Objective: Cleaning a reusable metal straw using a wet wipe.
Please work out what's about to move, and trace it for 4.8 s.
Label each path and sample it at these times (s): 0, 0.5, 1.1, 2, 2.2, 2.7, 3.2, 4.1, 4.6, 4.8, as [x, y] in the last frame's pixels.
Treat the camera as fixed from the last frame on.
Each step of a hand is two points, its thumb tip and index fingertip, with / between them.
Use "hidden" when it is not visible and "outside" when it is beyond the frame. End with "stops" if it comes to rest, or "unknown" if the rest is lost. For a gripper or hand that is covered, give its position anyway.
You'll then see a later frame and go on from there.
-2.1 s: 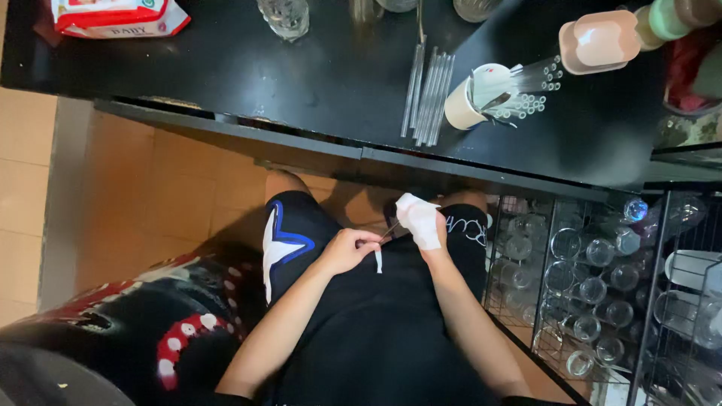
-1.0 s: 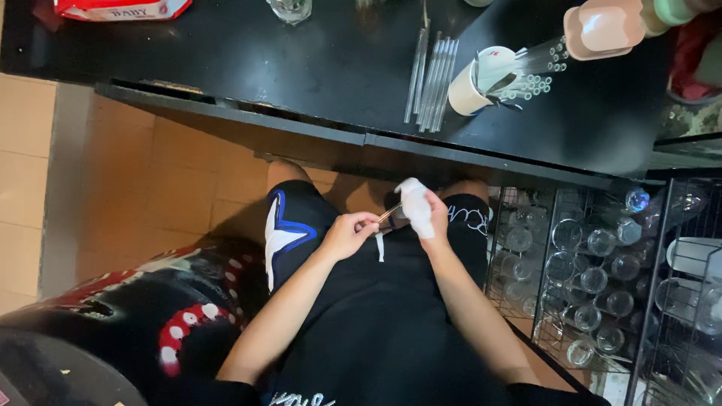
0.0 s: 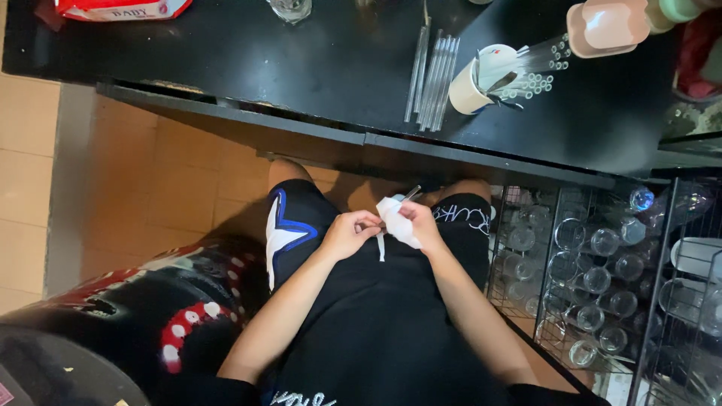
white wet wipe: [397, 221] [418, 204] [426, 202] [374, 232] [383, 231] [370, 236] [413, 211] [375, 221] [393, 208] [406, 221]
reusable drinking straw: [398, 208] [393, 209] [395, 210] [366, 210] [364, 207] [368, 213] [373, 199] [368, 218] [382, 221] [389, 230]
left hand: [377, 230]/[379, 222] [373, 222]/[378, 216] [377, 228]/[378, 220] [353, 202]/[357, 195] [343, 197]/[344, 193] [366, 209]/[359, 214] [333, 193]/[334, 206] [373, 228]/[372, 224] [376, 228]/[379, 222] [381, 233]/[388, 231]
right hand: [391, 219]/[389, 210] [411, 200]/[413, 188] [420, 196]/[420, 190] [378, 223]/[370, 210] [386, 218]/[378, 215] [371, 223]/[369, 220] [424, 197]/[413, 191] [375, 222]/[372, 211] [399, 213]/[396, 198] [403, 215]/[397, 203]

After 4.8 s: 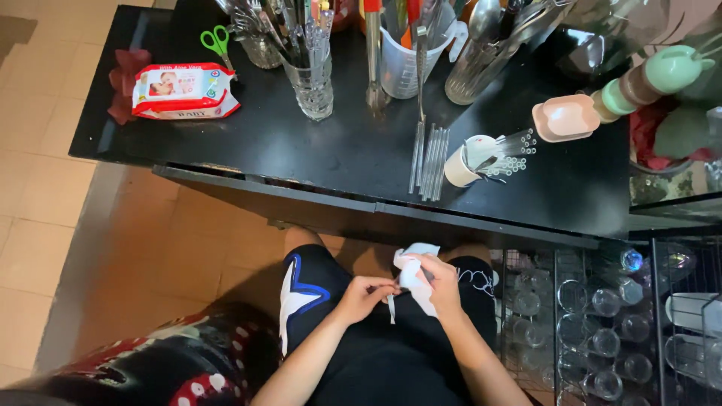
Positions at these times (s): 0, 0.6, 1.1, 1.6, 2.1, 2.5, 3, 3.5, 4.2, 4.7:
white wet wipe: [415, 274] [398, 266] [390, 281] [409, 271] [408, 263] [400, 278] [417, 278] [414, 280] [408, 287] [389, 278]
reusable drinking straw: [398, 284] [394, 276] [380, 282] [397, 275] [397, 279] [393, 278] [399, 281] [398, 281] [392, 281] [376, 283]
left hand: [390, 289]/[397, 287] [390, 288]/[396, 282] [389, 289]/[382, 289] [390, 289]/[396, 285] [389, 288]/[394, 283] [388, 289]/[393, 284] [391, 292]/[389, 286] [388, 289]/[391, 282] [387, 288]/[388, 284] [384, 290]/[385, 285]
right hand: [412, 269]/[405, 258] [406, 278]/[402, 261] [389, 291]/[386, 281] [403, 273]/[399, 261] [409, 268]/[405, 257] [402, 279]/[400, 270] [417, 274]/[414, 264] [411, 276]/[406, 266] [407, 287]/[400, 275] [389, 290]/[383, 276]

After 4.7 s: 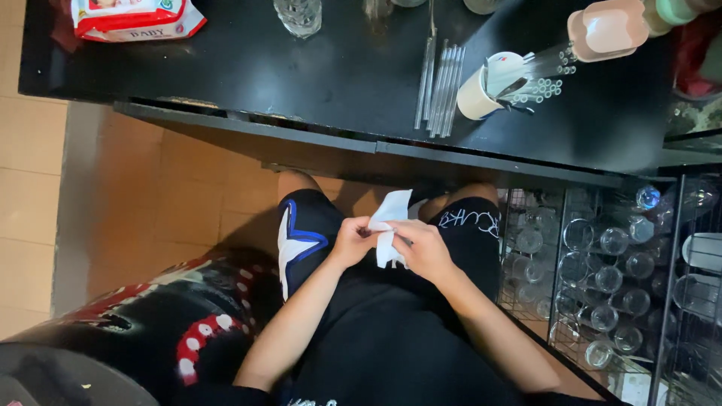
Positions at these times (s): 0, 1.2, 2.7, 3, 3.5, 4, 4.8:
white wet wipe: [390, 226] [414, 227] [401, 235] [386, 257] [396, 266] [411, 268] [405, 272]
reusable drinking straw: [377, 229] [398, 227] [396, 205] [370, 228] [382, 233] [374, 231] [358, 236]
left hand: [385, 235]/[386, 230] [386, 235]/[390, 230] [364, 211]/[372, 206] [360, 215]/[370, 199] [386, 236]/[386, 227] [357, 220]/[354, 214] [341, 226]/[335, 219]
right hand: [390, 238]/[383, 224] [414, 226]/[402, 212] [396, 235]/[390, 224] [377, 258]/[370, 237] [387, 252]/[378, 232] [397, 267]/[389, 263] [390, 279]/[373, 266]

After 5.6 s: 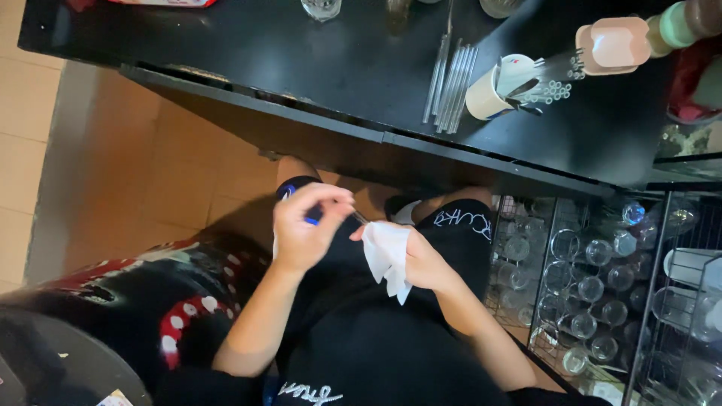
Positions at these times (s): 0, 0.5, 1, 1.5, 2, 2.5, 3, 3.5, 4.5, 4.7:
white wet wipe: [387, 256] [394, 251] [397, 250] [390, 250] [378, 252] [380, 253] [384, 263] [433, 224] [413, 213] [392, 219]
reusable drinking straw: [360, 219] [370, 214] [364, 213] [364, 219] [377, 222] [381, 225] [390, 229] [380, 195] [404, 217] [387, 219]
left hand: [347, 205]/[345, 198] [365, 210]/[364, 202] [346, 194]/[343, 183] [352, 205]/[352, 198] [374, 222]/[376, 210] [379, 228]/[374, 215] [388, 233]/[387, 225] [324, 189]/[315, 194] [388, 223]/[390, 217] [388, 224]/[383, 222]
right hand: [371, 249]/[356, 240] [377, 245]/[363, 232] [387, 253]/[381, 243] [385, 252]/[374, 245] [382, 238]/[371, 232] [384, 241]/[375, 234] [389, 240]/[378, 237] [443, 204]/[426, 195] [410, 220]/[409, 208] [398, 228]/[393, 217]

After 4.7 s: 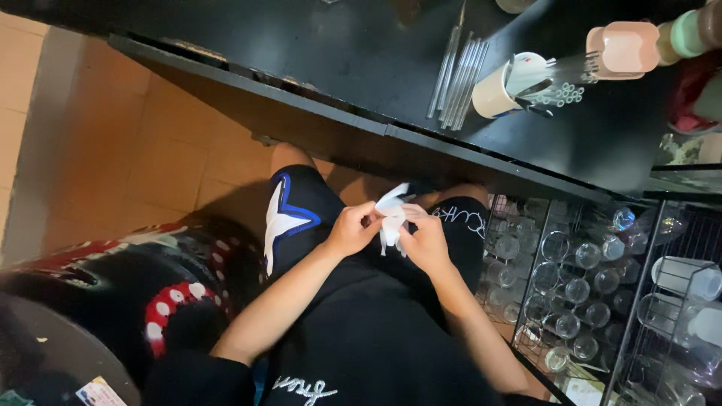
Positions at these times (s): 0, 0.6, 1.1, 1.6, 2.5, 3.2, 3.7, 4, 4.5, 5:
white wet wipe: [391, 215] [416, 203] [426, 208] [401, 217] [403, 218] [410, 209] [401, 228] [399, 226] [406, 237] [411, 237]
reusable drinking straw: [386, 215] [403, 212] [405, 215] [396, 220] [395, 221] [408, 214] [395, 200] [391, 183] [374, 78] [362, 36]
left hand: [387, 220]/[381, 219] [388, 221]/[390, 214] [389, 221]/[391, 215] [391, 225]/[395, 217] [391, 225]/[394, 218] [398, 232]/[396, 225] [397, 213]/[401, 198] [402, 189]/[405, 181] [393, 66]/[390, 56] [382, 36]/[368, 2]
right hand: [398, 225]/[393, 214] [414, 212]/[413, 202] [424, 220]/[421, 207] [412, 230]/[410, 218] [409, 226]/[404, 214] [405, 220]/[404, 210] [395, 229]/[391, 221] [400, 224]/[391, 221] [404, 231]/[394, 227] [411, 232]/[402, 228]

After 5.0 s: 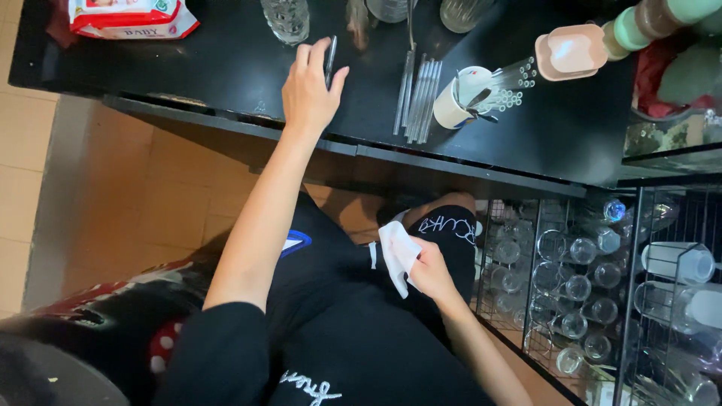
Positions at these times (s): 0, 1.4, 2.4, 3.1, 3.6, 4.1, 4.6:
white wet wipe: [397, 253] [406, 245] [402, 247] [399, 245] [401, 245] [406, 239] [422, 214]
reusable drinking straw: [328, 72] [324, 53] [364, 73] [347, 87] [345, 86] [359, 110] [418, 198]
reusable drinking straw: [402, 92] [408, 79] [366, 80] [358, 88] [354, 88] [368, 110] [421, 199]
left hand: [344, 71]/[327, 44] [403, 112]/[391, 105] [354, 94]/[346, 92] [343, 104]/[337, 105] [339, 102]/[332, 105] [353, 134]/[348, 139] [393, 221]/[382, 222]
right hand: [396, 248]/[388, 244] [406, 239]/[397, 236] [402, 242]/[393, 241] [398, 240]/[390, 239] [398, 241]/[392, 239] [407, 232]/[397, 231] [412, 218]/[412, 204]

